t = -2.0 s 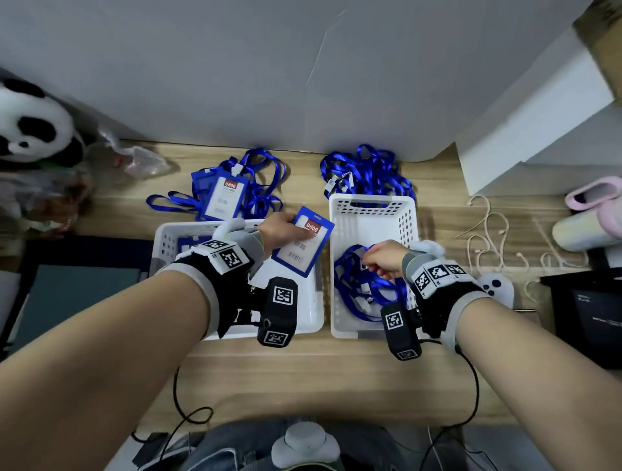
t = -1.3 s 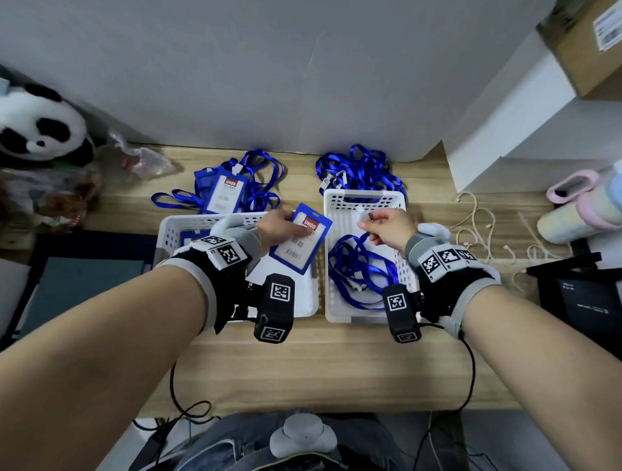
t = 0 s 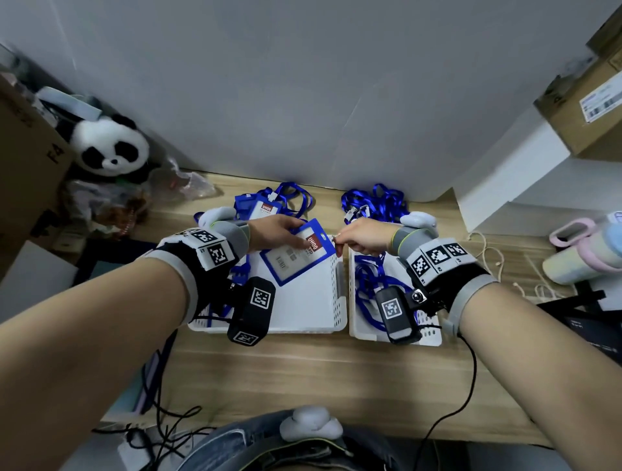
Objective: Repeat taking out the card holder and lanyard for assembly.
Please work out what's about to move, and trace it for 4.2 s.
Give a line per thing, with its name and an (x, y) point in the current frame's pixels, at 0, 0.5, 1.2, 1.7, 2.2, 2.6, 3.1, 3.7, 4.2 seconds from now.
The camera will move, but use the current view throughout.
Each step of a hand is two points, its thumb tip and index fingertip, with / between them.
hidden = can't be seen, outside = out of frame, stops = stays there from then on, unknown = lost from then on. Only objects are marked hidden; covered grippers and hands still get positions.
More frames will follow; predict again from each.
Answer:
blue card holder: (297, 252) (296, 261) (293, 261) (292, 256) (298, 248) (298, 231) (295, 192) (297, 139) (287, 162)
blue lanyard with white clip: (365, 272) (365, 273) (367, 276) (367, 275) (365, 269) (363, 258) (339, 230) (316, 209) (290, 215)
left hand: (310, 247)/(310, 235) (310, 258)/(313, 248) (311, 255)/(307, 243) (309, 251)/(306, 242) (306, 243)/(298, 240) (291, 222)/(294, 214) (282, 189)/(285, 187) (280, 138)/(289, 133) (272, 160)/(278, 163)
right hand: (337, 241)/(339, 253) (336, 256)/(340, 261) (314, 251)/(327, 259) (323, 234)/(323, 243) (329, 222)/(331, 235) (330, 228)/(334, 226) (335, 196)/(332, 210) (303, 216)/(313, 198) (308, 158)/(296, 159)

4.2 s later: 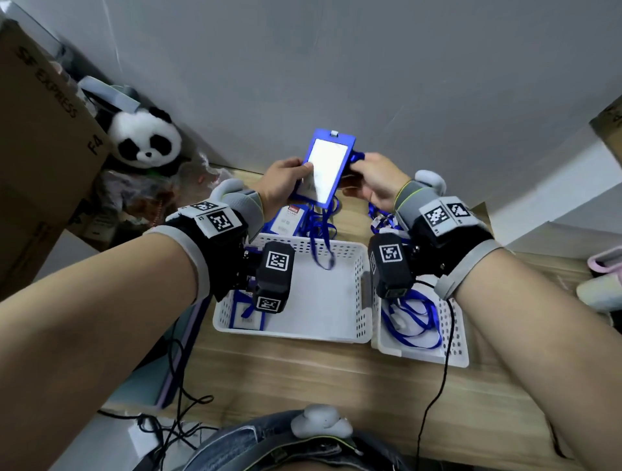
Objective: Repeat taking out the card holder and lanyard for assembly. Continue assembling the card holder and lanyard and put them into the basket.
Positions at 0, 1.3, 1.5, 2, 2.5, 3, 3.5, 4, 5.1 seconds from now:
blue card holder: (325, 168) (300, 211) stops
blue lanyard with white clip: (325, 223) (327, 206) stops
blue card holder: hidden (260, 228) (260, 228) (260, 256) (311, 258) (368, 271) (356, 258) (353, 243) (365, 268)
blue lanyard with white clip: hidden hidden hidden (264, 294) (308, 262) (338, 257) (334, 250) (339, 237) (334, 274)
left hand: (311, 165)/(317, 169) (284, 217)/(290, 222) (274, 251)/(278, 259) (272, 256)/(275, 258) (312, 243)/(310, 248) (346, 242)/(350, 246) (337, 228)/(336, 226) (332, 225)/(334, 218) (334, 254)/(351, 244)
right hand: (347, 165)/(336, 166) (291, 258)/(284, 266) (279, 274)/(273, 277) (278, 277)/(276, 279) (324, 264)/(326, 262) (353, 263)/(353, 261) (351, 250)/(353, 252) (359, 234)/(358, 241) (354, 209)/(324, 233)

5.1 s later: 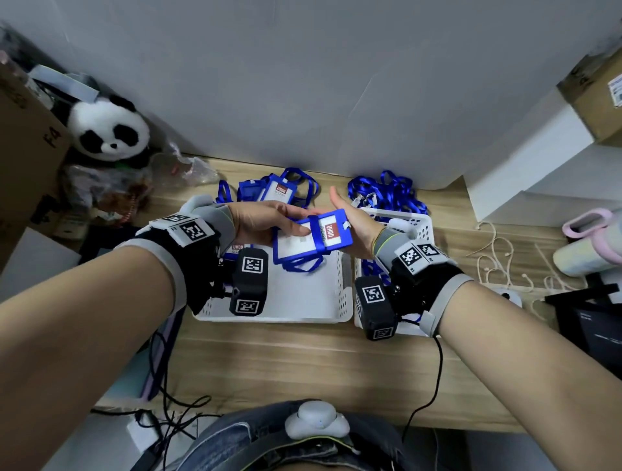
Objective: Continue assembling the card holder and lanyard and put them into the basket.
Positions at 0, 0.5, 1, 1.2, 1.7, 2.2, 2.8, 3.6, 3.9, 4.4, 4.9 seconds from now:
blue card holder: (312, 236) (296, 231) (295, 245) (295, 244) (297, 241) (302, 245) (288, 267) (292, 253) (295, 249) (319, 239) (323, 235)
blue lanyard with white clip: (309, 254) (308, 276) (318, 280) (320, 278) (323, 277) (325, 275) (325, 276) (323, 276) (325, 274) (333, 258) (334, 269)
left hand: (307, 234)/(323, 223) (293, 225)/(293, 216) (295, 236)/(296, 226) (307, 233)/(302, 219) (308, 232)/(308, 212) (310, 233)/(309, 224) (293, 254)/(300, 245) (303, 245)/(307, 236) (306, 242)/(314, 226) (333, 238)/(344, 224) (343, 215)/(333, 228)
right hand: (326, 188)/(299, 215) (332, 211)/(324, 218) (329, 216)/(336, 236) (327, 217)/(338, 231) (335, 227)/(344, 231) (331, 226)/(326, 230) (341, 221)/(321, 220) (346, 194)/(312, 214) (347, 179)/(311, 206) (335, 162)/(311, 153) (348, 141)/(310, 154)

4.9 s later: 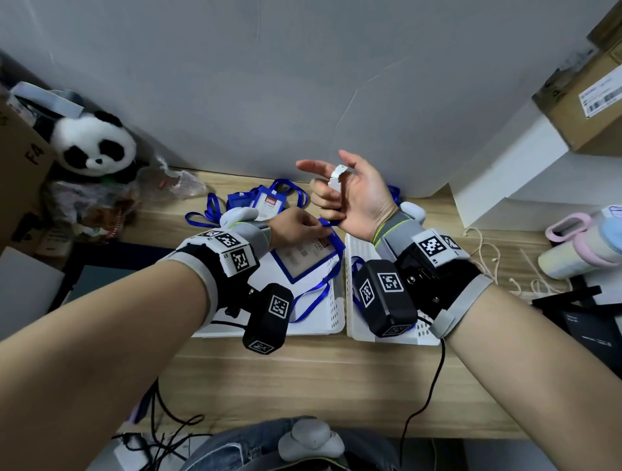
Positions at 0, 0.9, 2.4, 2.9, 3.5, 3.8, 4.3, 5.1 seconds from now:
blue card holder: (308, 252) (296, 237) (339, 222) (334, 245) (331, 249) (338, 245) (349, 265) (348, 259)
blue lanyard with white clip: (324, 282) (322, 257) (361, 194) hidden hidden hidden hidden hidden
blue lanyard with white clip: hidden hidden (380, 279) (374, 283) (378, 273) (382, 256) (376, 241) (372, 278)
left hand: (331, 226)/(322, 239) (317, 209)/(317, 213) (337, 214)/(328, 196) (333, 235)/(333, 233) (330, 239)/(330, 234) (335, 234)/(340, 234) (351, 256)/(365, 245) (360, 246)/(357, 243)
right hand: (334, 155)/(296, 168) (318, 200)/(327, 230) (386, 190)/(382, 191) (373, 260)/(374, 263) (386, 241)/(380, 242) (391, 214)/(393, 217) (398, 197)/(400, 200) (358, 244)/(354, 231)

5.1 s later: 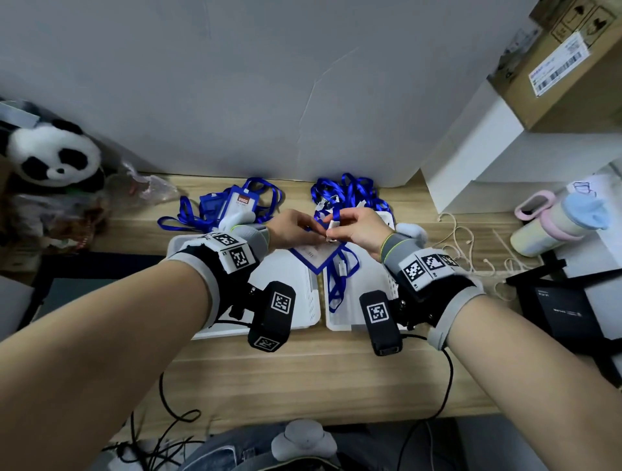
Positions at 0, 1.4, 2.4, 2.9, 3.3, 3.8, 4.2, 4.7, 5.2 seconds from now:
blue card holder: (317, 251) (298, 256) (301, 256) (292, 257) (289, 261) (300, 257) (291, 226) (281, 204) (268, 183)
blue lanyard with white clip: (339, 267) (333, 273) (333, 276) (333, 278) (332, 274) (336, 268) (334, 274) (319, 258) (279, 240)
left hand: (327, 237)/(326, 234) (299, 250)/(301, 240) (299, 249)/(302, 235) (291, 251)/(293, 238) (287, 254)/(289, 242) (291, 257)/(292, 248) (280, 228)/(282, 220) (268, 209)/(274, 202) (251, 188)/(261, 181)
right hand: (327, 235)/(322, 223) (314, 213)/(315, 232) (306, 211)/(296, 217) (289, 248)/(296, 238) (296, 221)/(296, 233) (306, 215)/(309, 227) (309, 243)/(305, 229) (303, 195)/(292, 203) (277, 142)/(261, 151)

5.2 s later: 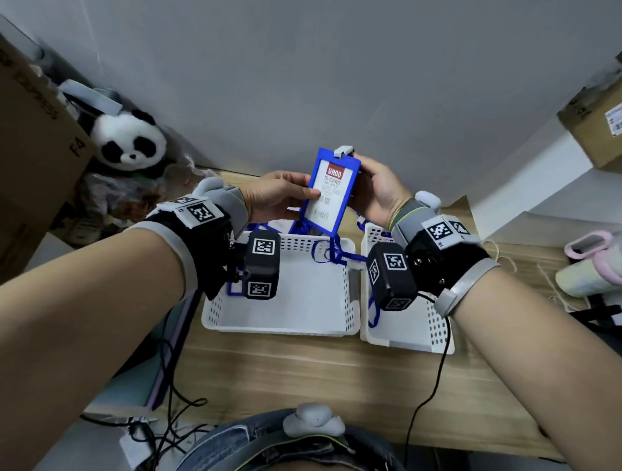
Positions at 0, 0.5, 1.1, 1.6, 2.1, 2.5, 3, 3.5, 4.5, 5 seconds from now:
blue card holder: (329, 191) (301, 163) (303, 147) (330, 97) (288, 179) (281, 215) stops
blue lanyard with white clip: (336, 248) (320, 243) (310, 215) (318, 184) (308, 202) stops
blue card holder: hidden (248, 272) (248, 272) (248, 272) (248, 272) (248, 272) (248, 271) (275, 262) (331, 245) (312, 259)
blue lanyard with white clip: hidden hidden hidden (253, 266) (252, 263) (252, 262) (251, 259) (275, 254) (346, 245) (360, 264)
blue lanyard: hidden (376, 285) (394, 284) (402, 264) stops
left hand: (317, 194)/(327, 189) (290, 170)/(296, 162) (296, 153)/(297, 148) (320, 106)/(319, 95) (280, 177)/(281, 172) (264, 202)/(272, 194) (267, 236)/(270, 240) (265, 243)/(265, 249) (332, 237)/(325, 233) (305, 252)/(307, 241)
right hand: (348, 154)/(333, 161) (346, 271)/(345, 263) (407, 248)/(406, 253) (332, 206)/(340, 191) (312, 224)/(308, 230) (300, 252)/(292, 261) (257, 269)/(259, 270) (288, 261)/(290, 266) (360, 252)/(361, 254) (386, 225)/(388, 231)

